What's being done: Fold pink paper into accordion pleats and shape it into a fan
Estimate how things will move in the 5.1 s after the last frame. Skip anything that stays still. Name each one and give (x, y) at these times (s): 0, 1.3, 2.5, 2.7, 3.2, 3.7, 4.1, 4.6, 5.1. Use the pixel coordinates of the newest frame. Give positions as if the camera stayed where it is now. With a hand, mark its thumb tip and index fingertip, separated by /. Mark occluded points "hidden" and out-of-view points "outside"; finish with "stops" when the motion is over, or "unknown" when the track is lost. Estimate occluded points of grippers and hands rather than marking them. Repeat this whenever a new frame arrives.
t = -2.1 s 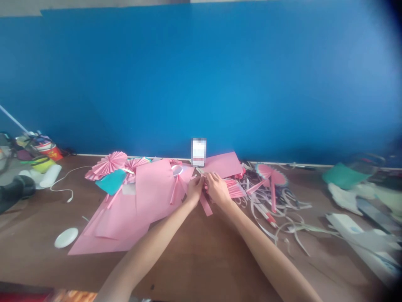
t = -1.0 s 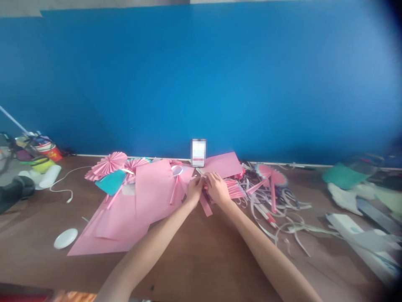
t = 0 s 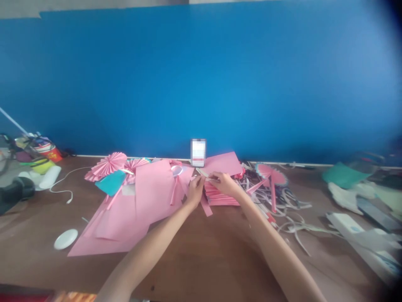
left hand: (204, 177)/(206, 182) (214, 185)/(215, 185) (208, 178)/(209, 181) (208, 178)/(209, 182) (207, 179)/(209, 183) (206, 179)/(208, 181) (207, 180)/(210, 183) (206, 179)/(209, 183) (205, 177)/(208, 180)
right hand: (210, 180)/(209, 181) (220, 183)/(216, 186) (212, 178)/(210, 180) (211, 179)/(209, 180) (212, 180)/(210, 181) (211, 178)/(210, 179) (212, 180)/(209, 180) (211, 183)/(209, 183) (210, 178)/(209, 180)

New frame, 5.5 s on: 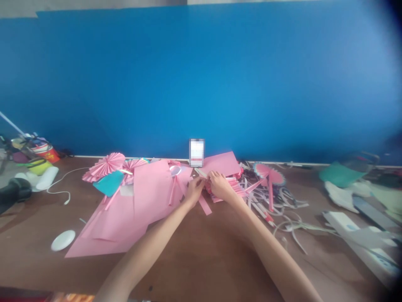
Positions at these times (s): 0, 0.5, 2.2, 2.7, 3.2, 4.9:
pleated pink paper sheet: (222, 187) (221, 188) (219, 187) (221, 183) (211, 176) (209, 166)
white tape backing strip: hidden hidden (214, 172) (245, 157) (251, 205) hidden
left hand: (205, 179)/(208, 183) (204, 178)/(206, 181) (202, 175)/(203, 181) (201, 176)/(201, 183) (192, 170)/(194, 171) (192, 161)/(192, 160)
right hand: (212, 182)/(208, 181) (209, 178)/(207, 179) (219, 169)/(216, 170) (264, 148)/(264, 151) (238, 165)/(239, 165) (220, 165)/(230, 159)

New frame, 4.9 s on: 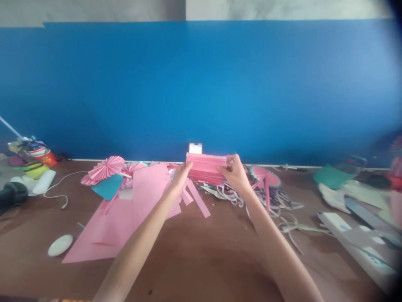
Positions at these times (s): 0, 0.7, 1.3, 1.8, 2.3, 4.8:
pleated pink paper sheet: (207, 169) (203, 169) (202, 168) (202, 171) (204, 170) (187, 164)
left hand: (191, 164)/(190, 163) (190, 165)/(189, 161) (186, 156)/(187, 163) (181, 155)/(182, 164) (184, 156)/(188, 159) (194, 163)/(193, 166)
right hand: (218, 168)/(227, 162) (216, 166)/(221, 170) (217, 163)/(218, 171) (219, 162)/(220, 170) (220, 162)/(225, 171) (201, 176)/(197, 172)

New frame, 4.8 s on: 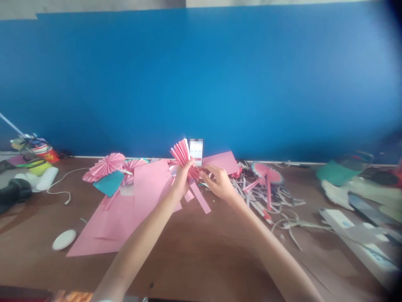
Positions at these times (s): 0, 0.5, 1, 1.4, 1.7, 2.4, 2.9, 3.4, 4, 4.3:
pleated pink paper sheet: (187, 161) (203, 173) (209, 171) (210, 171) (210, 171) (213, 170) (213, 172) (212, 175) (211, 173) (212, 166)
left hand: (194, 160)/(194, 163) (205, 179)/(211, 179) (213, 171)/(216, 171) (212, 170)/(214, 174) (213, 171)/(214, 177) (205, 168)/(218, 167) (211, 178)/(215, 172) (210, 179)/(214, 176) (210, 177)/(214, 176) (210, 174)/(211, 175)
right hand: (202, 172)/(198, 169) (209, 165)/(207, 160) (213, 164)/(214, 161) (216, 160)/(212, 161) (213, 163)/(213, 162) (222, 158)/(225, 159) (216, 163)/(218, 165) (213, 165)/(215, 165) stops

